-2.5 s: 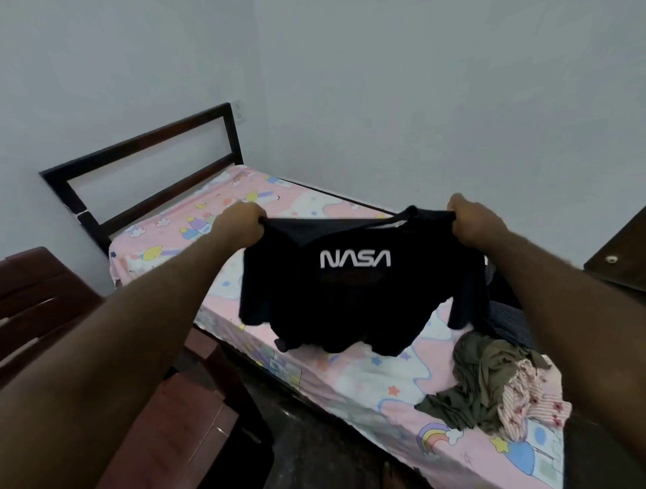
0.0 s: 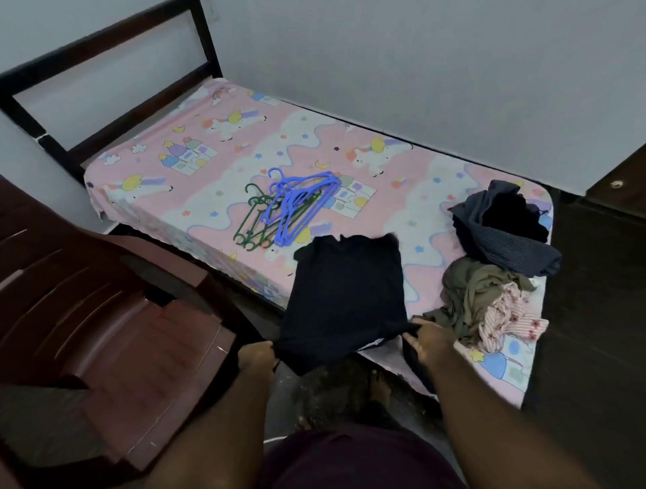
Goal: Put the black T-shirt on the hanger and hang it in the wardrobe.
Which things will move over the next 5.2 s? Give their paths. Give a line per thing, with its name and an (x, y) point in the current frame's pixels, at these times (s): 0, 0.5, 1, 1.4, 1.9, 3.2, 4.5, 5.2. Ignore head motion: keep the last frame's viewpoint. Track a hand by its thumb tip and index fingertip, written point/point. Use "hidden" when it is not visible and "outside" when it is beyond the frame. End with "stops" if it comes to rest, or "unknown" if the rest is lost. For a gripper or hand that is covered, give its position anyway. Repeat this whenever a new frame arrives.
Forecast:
black NASA T-shirt: (345, 300) (346, 242) (349, 188) (356, 223) (363, 220) (377, 225) (379, 213) (376, 238)
right hand: (416, 330)/(412, 320) (415, 225)/(406, 216) (482, 141)/(479, 120) (507, 139)/(497, 109) (473, 137)/(461, 127) (409, 279)/(416, 285) (442, 271)/(442, 270) (359, 270)/(371, 250)

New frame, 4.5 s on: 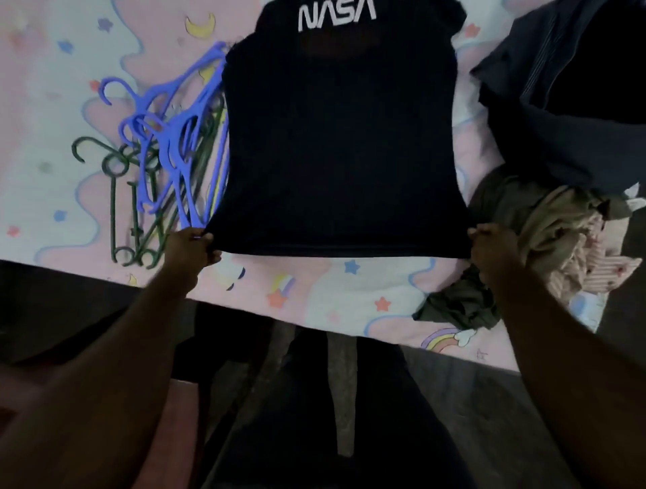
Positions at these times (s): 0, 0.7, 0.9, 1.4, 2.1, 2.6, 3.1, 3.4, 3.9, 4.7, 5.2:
black NASA T-shirt: (341, 126) (346, 162) (353, 161) (347, 155) (347, 155) (347, 155) (346, 182) (345, 187) (347, 189) (347, 184) (355, 177)
blue plastic hanger: (192, 141) (192, 141) (192, 141) (179, 144) (123, 126) (395, 213) (419, 316) (404, 341) (389, 367) (393, 373) (395, 308)
left hand: (209, 237)/(211, 235) (325, 250)/(317, 211) (302, 254)/(285, 216) (213, 212)/(204, 199) (182, 197)/(181, 211) (374, 293)/(366, 294) (327, 272)/(324, 261) (328, 263)/(327, 262) (315, 244)/(317, 245) (322, 242)/(317, 246) (311, 247)/(305, 228)
right hand: (472, 231)/(470, 224) (333, 246)/(342, 202) (328, 256)/(336, 201) (311, 259)/(332, 202) (311, 259)/(332, 202) (398, 222)/(392, 219) (428, 277)/(418, 281) (414, 298)/(405, 302) (387, 319)/(377, 321) (391, 321)/(379, 324) (408, 289)/(401, 285)

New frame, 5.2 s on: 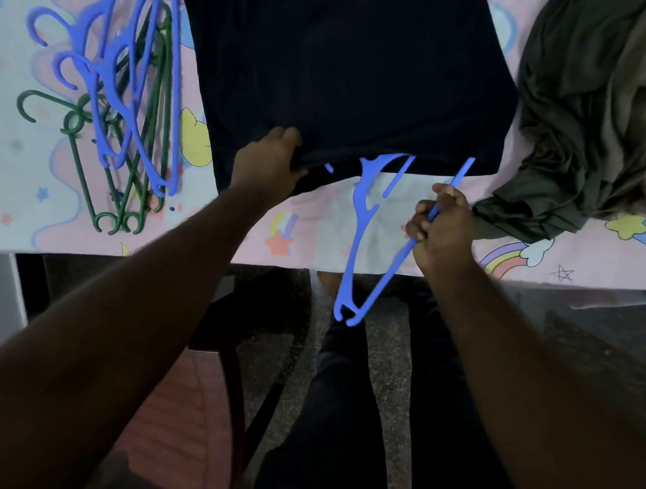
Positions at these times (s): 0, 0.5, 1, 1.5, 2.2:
black NASA T-shirt: (353, 76) (364, 85) (345, 70) (349, 84) (352, 85)
blue plastic hanger: (409, 176) (334, 170) (287, 161) (282, 165) (282, 165)
left hand: (304, 165)/(291, 143) (222, 157)/(228, 168) (232, 138)/(219, 177) (255, 203)/(224, 188) (206, 202)/(207, 190)
right hand: (443, 196)/(431, 191) (404, 168)/(396, 158) (375, 165)/(370, 165) (464, 138)/(463, 137) (496, 148)/(495, 141)

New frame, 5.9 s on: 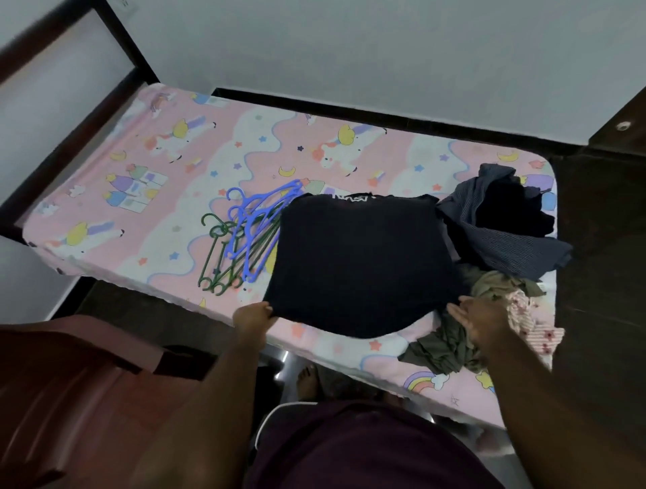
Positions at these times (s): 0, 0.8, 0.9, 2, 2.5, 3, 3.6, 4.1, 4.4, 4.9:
black NASA T-shirt: (361, 262) (358, 122) (353, 123) (354, 233) (319, 221) (339, 279) (328, 129) (318, 245) (314, 297) (330, 265)
right hand: (458, 302)/(453, 302) outside outside (472, 142)/(461, 131) (576, 102)/(562, 87) (541, 69)/(530, 59) outside (523, 200)/(527, 192) (460, 265)/(462, 258) (414, 240)/(413, 244)

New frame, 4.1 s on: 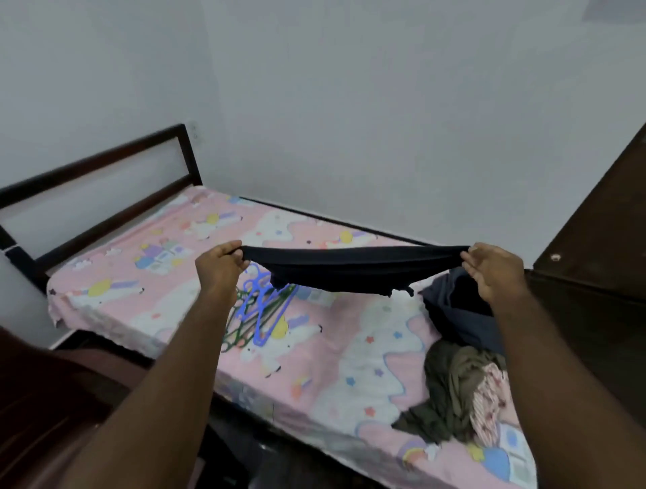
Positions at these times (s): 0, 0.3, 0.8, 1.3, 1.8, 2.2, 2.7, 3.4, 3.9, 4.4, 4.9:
black NASA T-shirt: (348, 270) (333, 325) (338, 319) (336, 333) (337, 346) (336, 343) (335, 330) (329, 273) (340, 228) (362, 189) (392, 174)
blue plastic hanger: hidden (331, 291) (331, 292) (331, 292) (331, 296) (330, 294) (327, 279) (320, 233) (347, 134) (381, 46) (404, 15)
left hand: (239, 253)/(241, 246) (249, 321)/(253, 316) (268, 324)/(267, 319) (309, 317)/(310, 316) (315, 316)/(317, 316) (307, 328)/(310, 327) (295, 341)/(299, 343) (273, 250)/(263, 233) (293, 144)/(297, 148) (322, 41)/(322, 30) (328, 25)/(326, 38)
right hand: (469, 254)/(469, 248) (439, 306)/(440, 306) (404, 306)/(404, 309) (356, 300)/(360, 302) (350, 299)/(352, 296) (341, 303)/(339, 300) (343, 279)/(340, 276) (341, 230)/(339, 230) (361, 118)/(365, 117) (403, 24)/(406, 33) outside/(456, 3)

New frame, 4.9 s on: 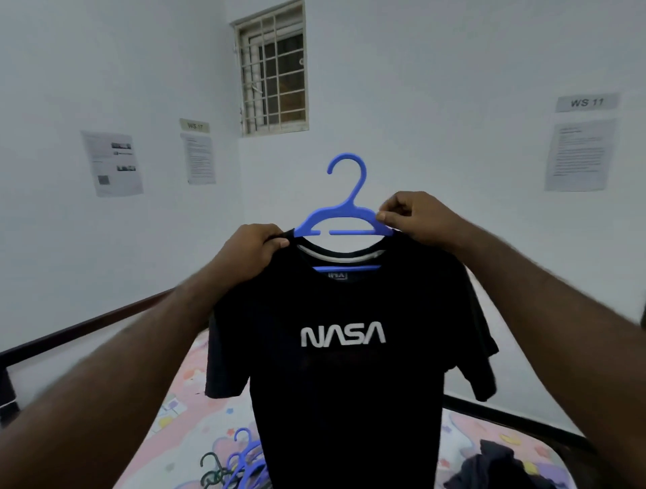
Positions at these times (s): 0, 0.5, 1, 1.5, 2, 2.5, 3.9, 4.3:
black NASA T-shirt: (345, 358) (344, 356) (322, 353) (326, 359) (332, 355) (332, 354) (331, 356) outside
blue plastic hanger: (345, 228) (350, 227) (328, 231) (329, 231) (331, 225) (328, 231) (318, 225) outside
left hand: (282, 239)/(282, 246) (292, 242)/(290, 248) (273, 247)/(273, 252) (273, 246)/(278, 239) (274, 246)/(278, 242) (266, 248)/(265, 251) (251, 255)/(250, 250) outside
right hand: (380, 217)/(384, 220) (387, 244)/(399, 257) (391, 229)/(396, 244) (386, 243)/(381, 244) (389, 234)/(383, 234) (388, 238)/(383, 237) (386, 233)/(386, 228) outside

